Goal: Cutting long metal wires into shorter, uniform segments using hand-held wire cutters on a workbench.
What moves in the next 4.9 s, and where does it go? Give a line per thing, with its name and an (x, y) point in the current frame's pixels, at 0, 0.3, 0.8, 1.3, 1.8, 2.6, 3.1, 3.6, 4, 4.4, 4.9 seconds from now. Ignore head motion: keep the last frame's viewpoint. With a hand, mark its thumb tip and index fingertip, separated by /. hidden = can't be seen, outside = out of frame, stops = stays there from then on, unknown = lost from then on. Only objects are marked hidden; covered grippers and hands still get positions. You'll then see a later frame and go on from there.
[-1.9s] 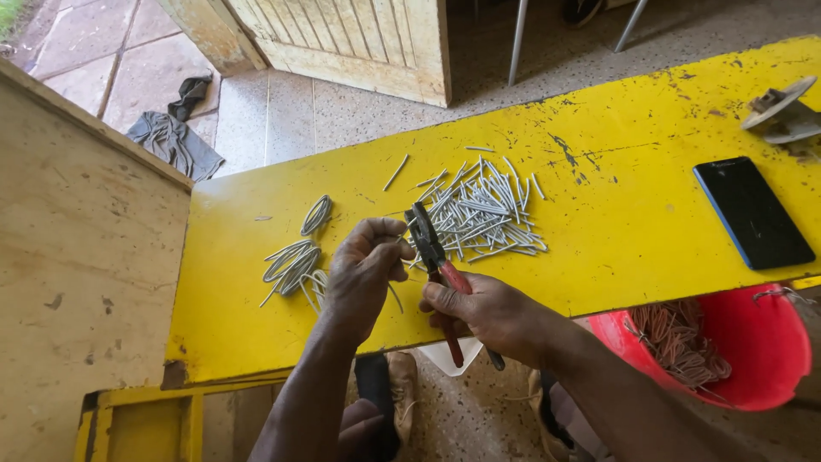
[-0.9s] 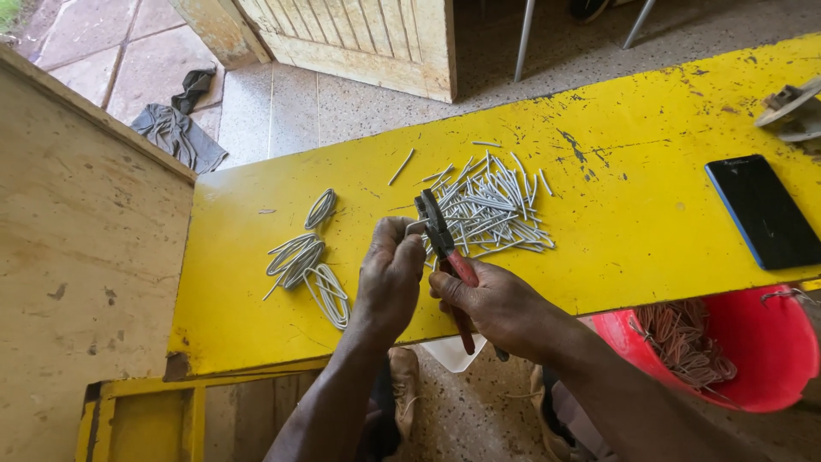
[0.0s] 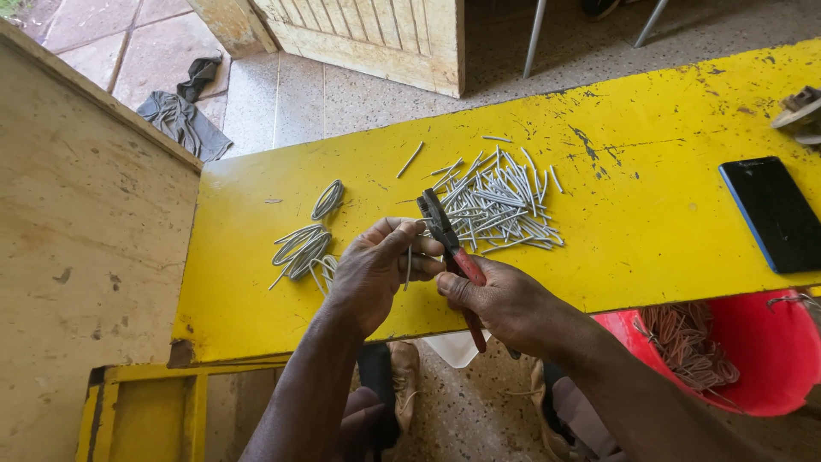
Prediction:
short bent metal wire: (410, 254) (424, 227) (426, 228) (423, 223) (425, 222) (412, 202) (415, 204) (412, 217) (413, 213) (422, 211) (428, 220)
left hand: (413, 225)/(424, 227) (417, 222)/(422, 226) (421, 222)/(425, 228) (416, 219)/(418, 229) (414, 217)/(417, 225) (397, 206)/(410, 209) (409, 202)/(433, 218) (393, 218)/(409, 200) (405, 210)/(417, 202) (407, 217)/(421, 218) (418, 224)/(428, 229)
right hand: (443, 278)/(439, 278) (446, 274)/(444, 274) (448, 275)/(446, 276) (432, 271)/(436, 284) (434, 271)/(441, 284) (441, 289)/(424, 263) (449, 297)/(423, 280) (448, 298)/(434, 285) (439, 294)/(425, 280) (441, 280)/(428, 268) (439, 276)/(429, 264)

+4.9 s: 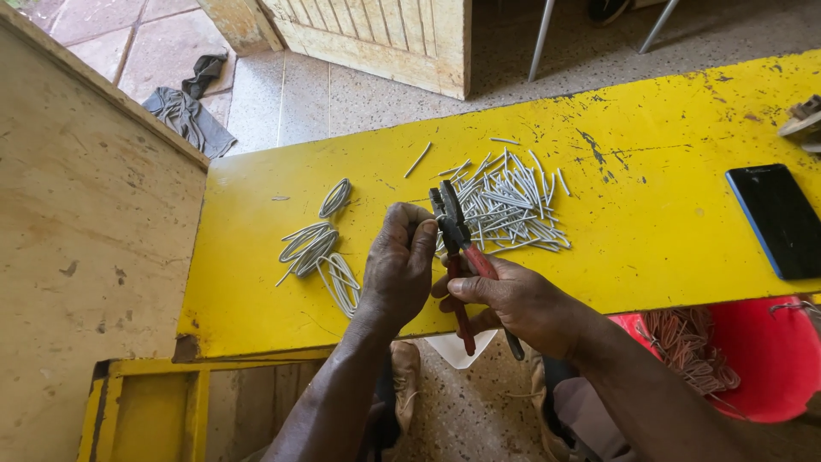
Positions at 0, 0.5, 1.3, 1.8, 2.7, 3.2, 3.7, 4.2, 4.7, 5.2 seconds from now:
red-handled pliers: (460, 246) (457, 245) (461, 249) (463, 238) (451, 274) (415, 284) (423, 285) (433, 287) stops
long coiled metal wire: (340, 285) (340, 285) (340, 285) (340, 285) (340, 285) (342, 292) (446, 286) (500, 286) (511, 259) (482, 247)
left hand: (426, 224)/(435, 229) (421, 221)/(430, 228) (436, 225)/(437, 225) (412, 220)/(423, 199) (314, 272)/(335, 249) (344, 273)/(350, 271) (432, 265)/(442, 262) (492, 295)/(477, 285) (491, 272)/(477, 301) (457, 253)/(461, 271)
right hand: (446, 276)/(435, 264) (441, 275)/(439, 270) (465, 274)/(468, 278) (452, 275)/(436, 250) (464, 319)/(457, 273) (429, 299)/(427, 253) (457, 233)/(426, 256) (470, 234)/(467, 260) (506, 211)/(483, 200) (464, 236)/(468, 212)

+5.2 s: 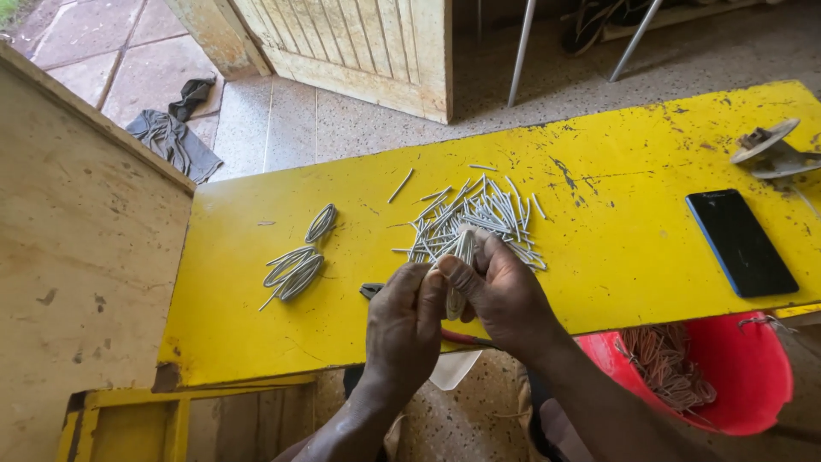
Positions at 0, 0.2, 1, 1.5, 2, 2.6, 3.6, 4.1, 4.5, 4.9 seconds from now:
long coiled metal wire: (460, 272) (465, 280) (457, 277) (466, 282) (451, 261) (442, 261) (443, 335) (448, 325) (449, 338) (445, 328)
left hand: (440, 276)/(444, 293) (432, 277)/(446, 299) (393, 270)/(426, 275) (404, 280)/(437, 304) (407, 273)/(425, 282) (400, 274)/(410, 296) (347, 263)/(367, 270) (352, 259)/(372, 270) (355, 263)/(373, 276) (345, 262)/(374, 267)
right hand: (446, 259)/(450, 235) (447, 269)/(450, 266) (461, 265)/(450, 277) (469, 249)/(478, 287) (451, 282)/(450, 257) (464, 247)/(445, 268) (461, 274)/(405, 321) (457, 270)/(440, 348) (449, 275)/(439, 364) (448, 270)/(444, 356)

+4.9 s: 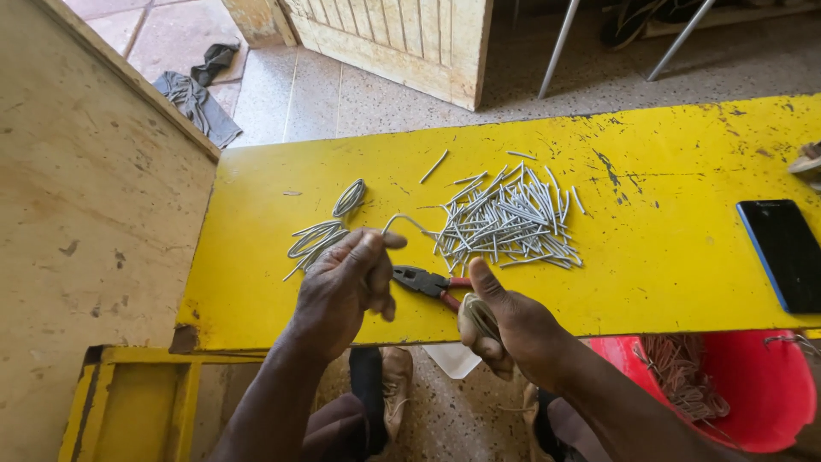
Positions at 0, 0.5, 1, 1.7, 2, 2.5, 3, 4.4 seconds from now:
long coiled metal wire: (481, 316) (505, 295) (535, 279) (496, 301) (488, 318) (497, 320) (479, 314) (467, 317)
left hand: (375, 238)/(404, 247) (381, 241)/(420, 255) (411, 272)/(430, 308) (397, 243)/(396, 191) (382, 224)/(395, 198) (301, 219)/(386, 255) (366, 219)/(411, 222) (383, 224)/(430, 245)
right hand: (480, 257)/(468, 345) (521, 233)/(483, 307) (541, 238)/(526, 301) (499, 240)/(471, 300) (480, 256)/(462, 309) (472, 278)/(508, 332) (465, 270)/(479, 330) (425, 332)/(466, 333)

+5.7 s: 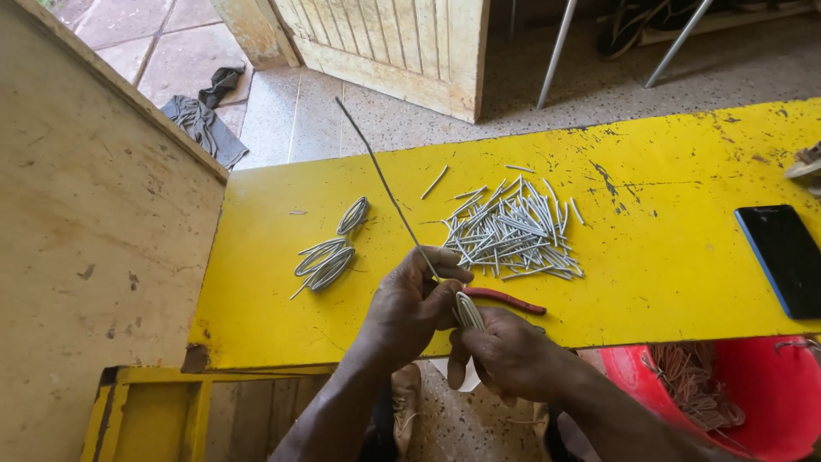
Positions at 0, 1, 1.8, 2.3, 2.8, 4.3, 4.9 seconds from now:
red-handled pliers: (467, 298) (467, 298) (467, 298) (467, 298) (467, 298) (462, 275) (456, 289)
long coiled metal wire: (468, 312) (456, 335) (455, 338) (462, 321) (409, 347) (283, 376) (271, 378)
left hand: (457, 283)/(457, 267) (315, 219)/(355, 249) (347, 221)/(389, 257) (387, 235)/(423, 264) (387, 233)/(401, 211) (397, 252)/(399, 252) (397, 253)/(400, 250)
right hand: (458, 340)/(453, 375) (442, 344)/(442, 330) (429, 351)/(461, 370) (433, 330)/(443, 356) (402, 358)/(437, 376) (471, 331)/(466, 312) (492, 362)/(495, 347)

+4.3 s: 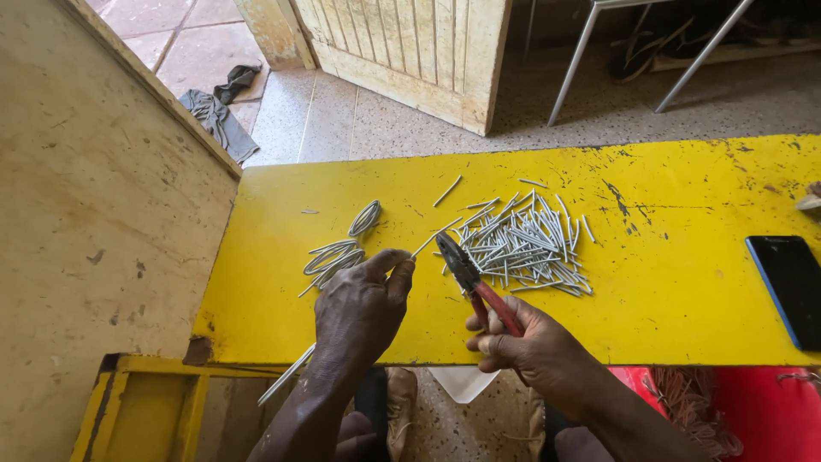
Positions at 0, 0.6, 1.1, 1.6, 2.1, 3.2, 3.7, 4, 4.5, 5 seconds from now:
long coiled metal wire: (287, 375) (275, 376) (292, 363) (296, 341) (294, 330) (293, 323) (324, 348) (324, 357) (333, 326) (332, 343)
left hand: (409, 258)/(410, 258) (409, 259)/(411, 256) (442, 258)/(432, 265) (450, 254)/(434, 268) (449, 259)/(434, 271) (437, 266)/(441, 253) (427, 263)/(445, 251) (420, 262)/(428, 245) (430, 254)/(428, 255) (433, 254)/(436, 257)
right hand: (478, 342)/(473, 322) (499, 374)/(503, 359) (491, 353)/(486, 338) (463, 314)/(464, 306) (454, 323)/(473, 340) (459, 310)/(464, 337) (468, 313)/(454, 313) (472, 315)/(453, 304) (461, 320)/(460, 329) (457, 329)/(468, 346)

